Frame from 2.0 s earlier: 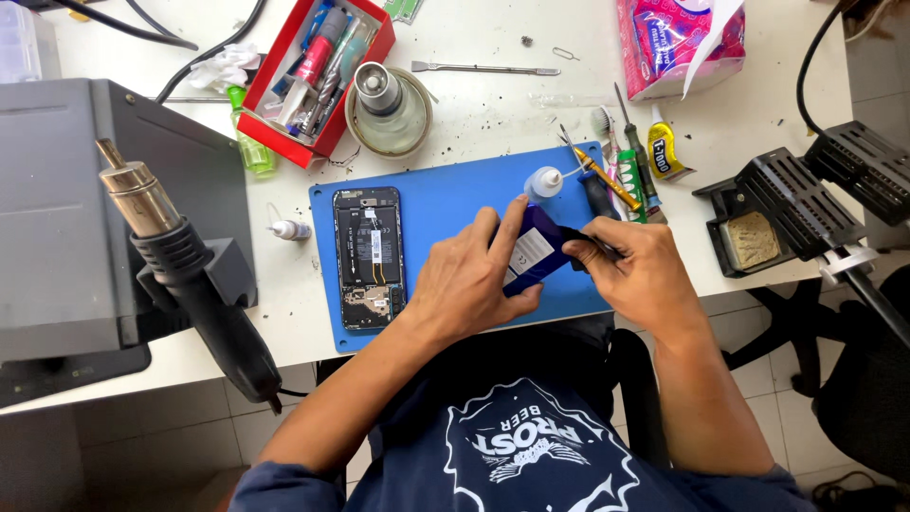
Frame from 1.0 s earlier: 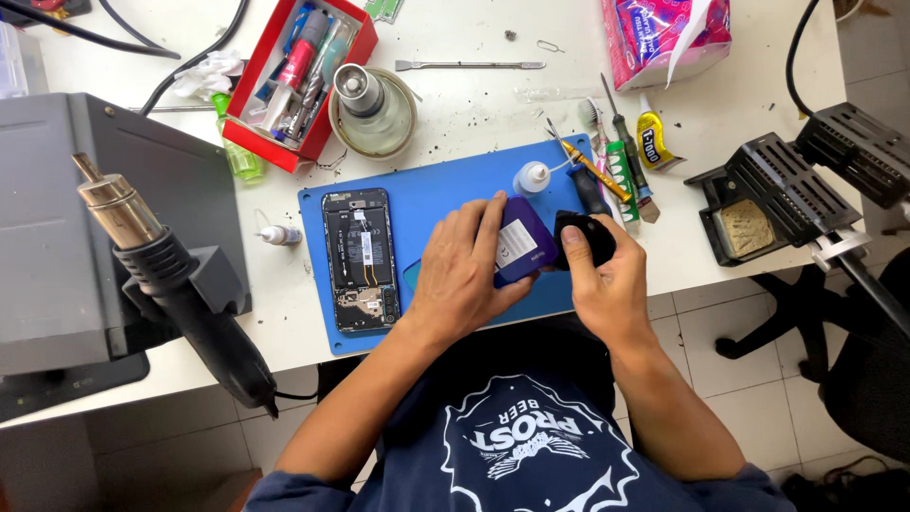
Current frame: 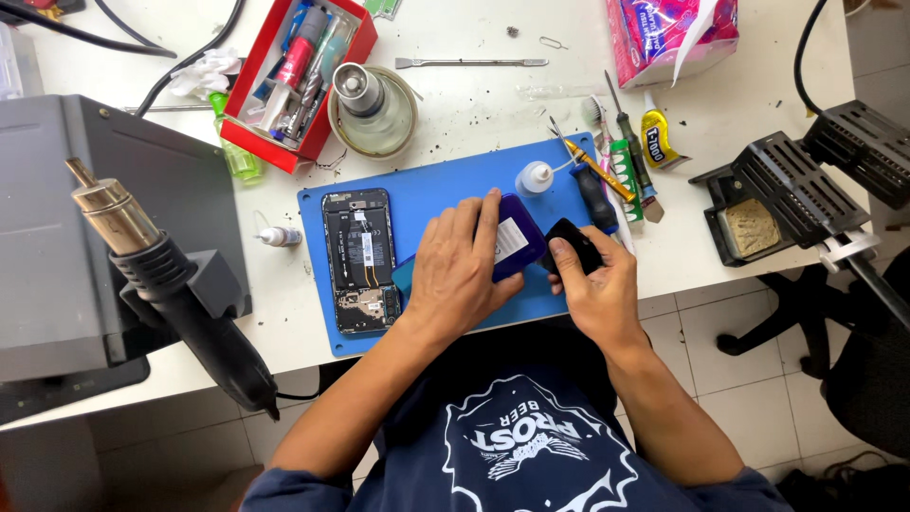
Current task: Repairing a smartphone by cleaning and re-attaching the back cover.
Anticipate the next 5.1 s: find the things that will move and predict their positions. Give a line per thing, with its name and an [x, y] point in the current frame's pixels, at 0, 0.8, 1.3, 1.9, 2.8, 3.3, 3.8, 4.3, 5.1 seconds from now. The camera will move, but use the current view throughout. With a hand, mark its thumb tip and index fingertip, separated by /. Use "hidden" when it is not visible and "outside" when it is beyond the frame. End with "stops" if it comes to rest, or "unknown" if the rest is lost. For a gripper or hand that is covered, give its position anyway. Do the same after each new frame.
blue-purple phone back cover: [486, 249] [489, 249] [486, 254] [488, 253] [485, 254] [483, 261] [473, 241] [471, 249] [467, 249]
thin black pry card: [572, 247] [585, 244] [594, 248] [584, 241] [577, 227] [578, 217] stops
translucent squeeze bottle with needle tip and cap strap: [535, 179] [535, 179] [535, 179] [535, 179] [535, 179] [535, 179] [600, 234] [582, 247] [589, 242]
left hand: [514, 270]/[496, 190] [524, 275]/[507, 192] [527, 268]/[531, 209] [533, 283]/[494, 205] [534, 273]/[486, 202] [530, 285]/[486, 214] [519, 256]/[474, 185] [514, 263]/[474, 193] [512, 266]/[469, 194]
right hand: [553, 238]/[549, 265] [564, 230]/[565, 264] [563, 235]/[567, 268] [560, 227]/[555, 262] [567, 221]/[554, 231] [534, 200]/[553, 137] [572, 248]/[588, 205] [565, 262]/[579, 229] [569, 253]/[579, 224]

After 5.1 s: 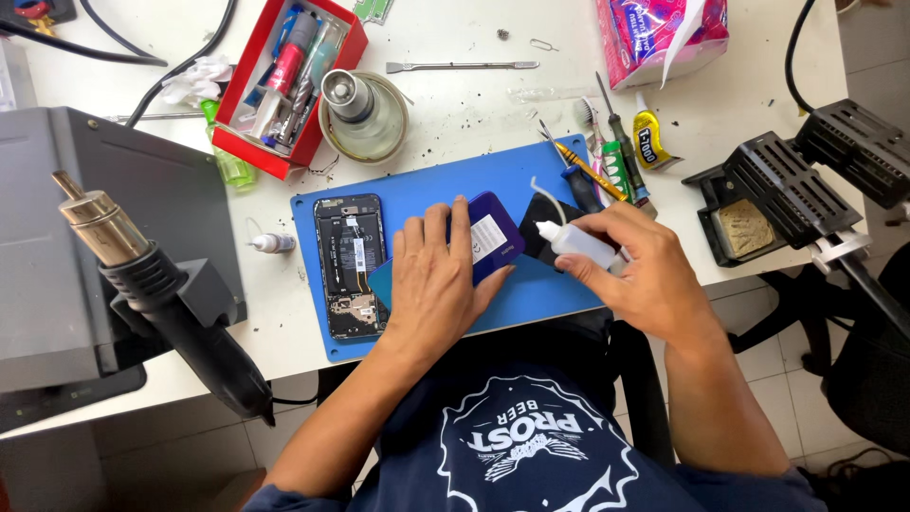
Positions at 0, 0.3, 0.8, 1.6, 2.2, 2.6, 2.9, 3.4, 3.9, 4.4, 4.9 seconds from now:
blue-purple phone back cover: [459, 255] [465, 264] [465, 262] [449, 257] [470, 255] [459, 252] [445, 250] [441, 256] [443, 262] stops
thin black pry card: [545, 228] [545, 228] [545, 228] [547, 302] [556, 309] [536, 293] [516, 281] stops
translucent squeeze bottle with needle tip and cap strap: [580, 246] [556, 173] [516, 177] stops
opened black phone with exposed battery: [351, 266] [351, 266] [351, 266] [349, 268] [350, 267] [350, 267] [333, 268] stops
left hand: [504, 271]/[460, 200] [507, 282]/[468, 211] [507, 295]/[489, 217] [493, 301]/[484, 218] [504, 303]/[504, 216] [502, 296]/[496, 211] [492, 285]/[478, 205] [492, 292]/[482, 209] [494, 297]/[485, 221] [494, 301]/[489, 224] [496, 304]/[491, 227]
right hand: [560, 258]/[570, 228] [557, 182]/[566, 142] [518, 205]/[533, 153] [509, 311]/[526, 243] [532, 282]/[545, 241] [528, 264]/[536, 233] [517, 255]/[523, 223] [514, 264]/[515, 230] [520, 254]/[526, 235] [522, 252]/[532, 236] [522, 249]/[533, 233]

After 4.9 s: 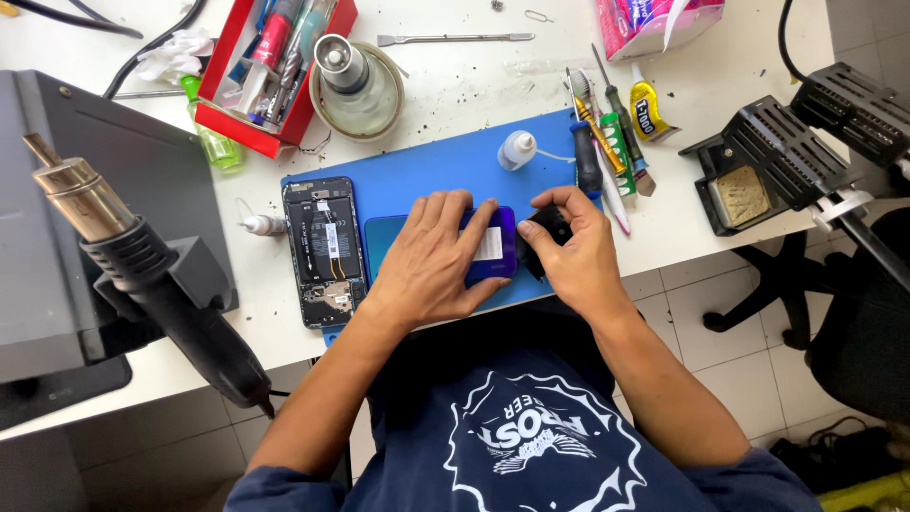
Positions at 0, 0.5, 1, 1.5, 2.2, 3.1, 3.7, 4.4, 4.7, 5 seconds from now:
blue-purple phone back cover: [446, 246] [444, 249] [443, 251] [443, 250] [445, 252] [449, 254] [453, 254] [463, 227] [458, 229] [456, 235]
thin black pry card: [543, 238] [543, 233] [545, 227] [543, 218] [536, 210] [548, 220] [545, 217] [577, 236] [576, 248] [568, 262]
left hand: [498, 281]/[492, 202] [497, 286]/[493, 207] [496, 287]/[490, 207] [495, 286]/[488, 207] [494, 287]/[490, 211] [498, 290]/[506, 219] [499, 295]/[504, 221] [467, 236]/[385, 174] [464, 229]/[354, 173] [454, 239]/[349, 179]
right hand: [522, 224]/[533, 208] [523, 216]/[534, 205] [526, 226]/[544, 190] [519, 218]/[523, 234] [519, 206]/[522, 230] [514, 225]/[523, 242] [520, 222]/[523, 240] [531, 226]/[552, 230] [523, 234]/[545, 238] [521, 244]/[536, 251]

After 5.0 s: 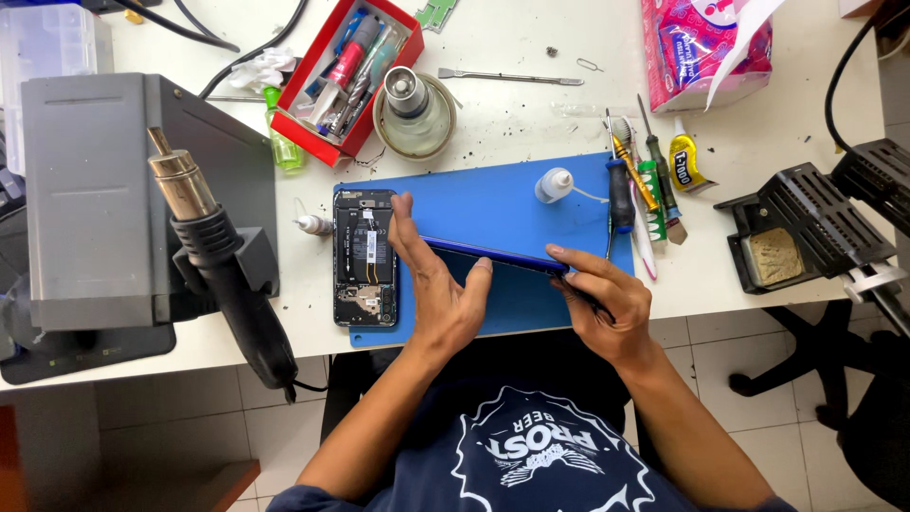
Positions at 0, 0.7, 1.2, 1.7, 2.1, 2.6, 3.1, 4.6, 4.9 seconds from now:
blue-purple phone back cover: [486, 257] [487, 272] [483, 281] [471, 287] [465, 281] [484, 253] [475, 244] [420, 198] [416, 199]
blue-edged smartphone body: [491, 252] [487, 259] [486, 253] [481, 248] [480, 244] [499, 230] [510, 244] [489, 243] [477, 245]
thin black pry card: [590, 297] [584, 303] [578, 298] [574, 282] [570, 282] [568, 250] [571, 248] [553, 257] [498, 229]
left hand: [484, 261]/[397, 195] [475, 276]/[397, 199] [471, 281]/[386, 202] [467, 288]/[385, 200] [457, 277]/[383, 194] [532, 329]/[452, 210] [465, 260]/[445, 199] [418, 220]/[437, 234] [414, 216]/[431, 242]
right hand: [547, 274]/[560, 283] [541, 289]/[543, 287] [542, 279]/[541, 277] [537, 268]/[536, 268] [528, 271]/[525, 269] [544, 236]/[547, 247] [555, 234]/[553, 258] [540, 245]/[547, 244] [509, 235]/[497, 213]

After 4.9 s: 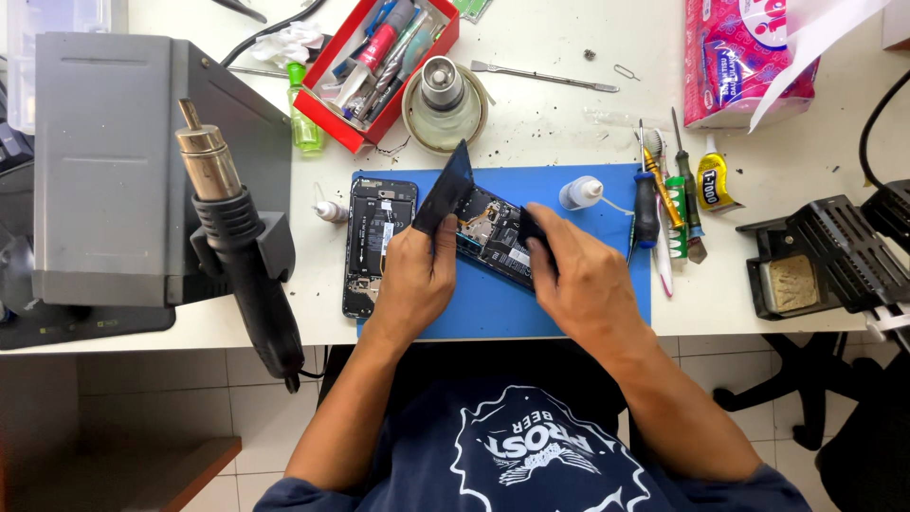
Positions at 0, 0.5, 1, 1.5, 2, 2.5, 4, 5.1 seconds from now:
blue-purple phone back cover: [445, 192] [447, 192] [456, 194] [463, 196] [459, 198] [450, 208] [459, 204] [455, 201]
thin black pry card: [532, 232] [496, 170] [559, 239] [593, 274] stops
left hand: [442, 210]/[455, 238] [448, 207]/[464, 229] [448, 219]/[447, 175] [457, 226]/[450, 176] [449, 240]/[448, 182] [496, 267]/[501, 235] [507, 256]/[497, 203] [510, 254]/[498, 232]
right hand: [537, 238]/[528, 214] [521, 187]/[501, 155] [592, 248]/[564, 209] [572, 234]/[580, 204] [436, 239]/[447, 157] [475, 193]/[443, 147] [464, 201]/[437, 156] [465, 196]/[439, 143]

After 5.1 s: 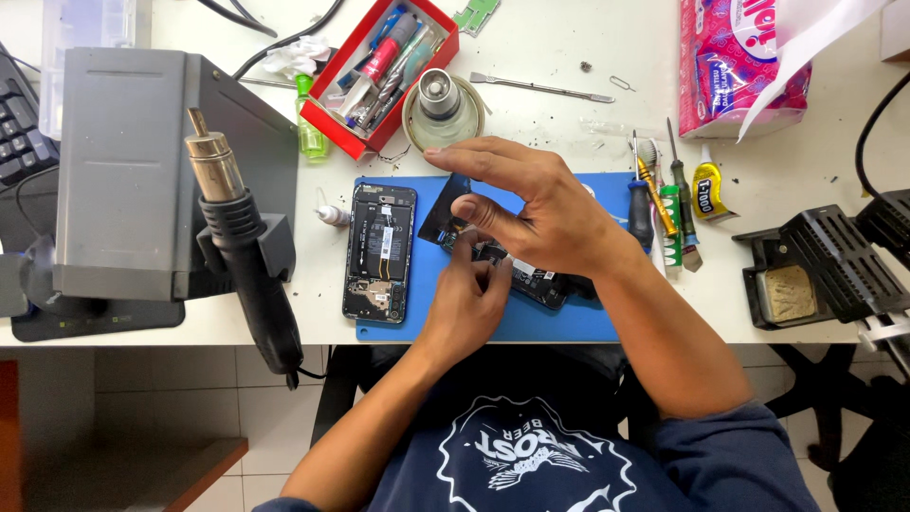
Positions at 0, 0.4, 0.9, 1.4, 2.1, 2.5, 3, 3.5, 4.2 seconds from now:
blue-purple phone back cover: [445, 210] [428, 208] [443, 198] [446, 201] [443, 199] [430, 197] [378, 184] [424, 188] [420, 231]
blue-edged smartphone body: [512, 262] [512, 262] [512, 262] [512, 262] [497, 263] [493, 263] [492, 259] [488, 267] [488, 267]
left hand: [505, 262]/[494, 241] [425, 253]/[368, 221] [435, 225]/[444, 239] [433, 224]/[447, 233] [428, 225]/[442, 235] [421, 226]/[437, 235] [381, 223]/[406, 219] [407, 218]/[447, 231] [376, 225]/[397, 216]
right hand: [454, 206]/[430, 156] [425, 209]/[407, 165] [485, 218]/[482, 193] [491, 224]/[495, 218] [494, 222]/[487, 220] [486, 233]/[478, 228] [482, 246]/[477, 207] [508, 232]/[503, 205] [492, 256]/[479, 219]

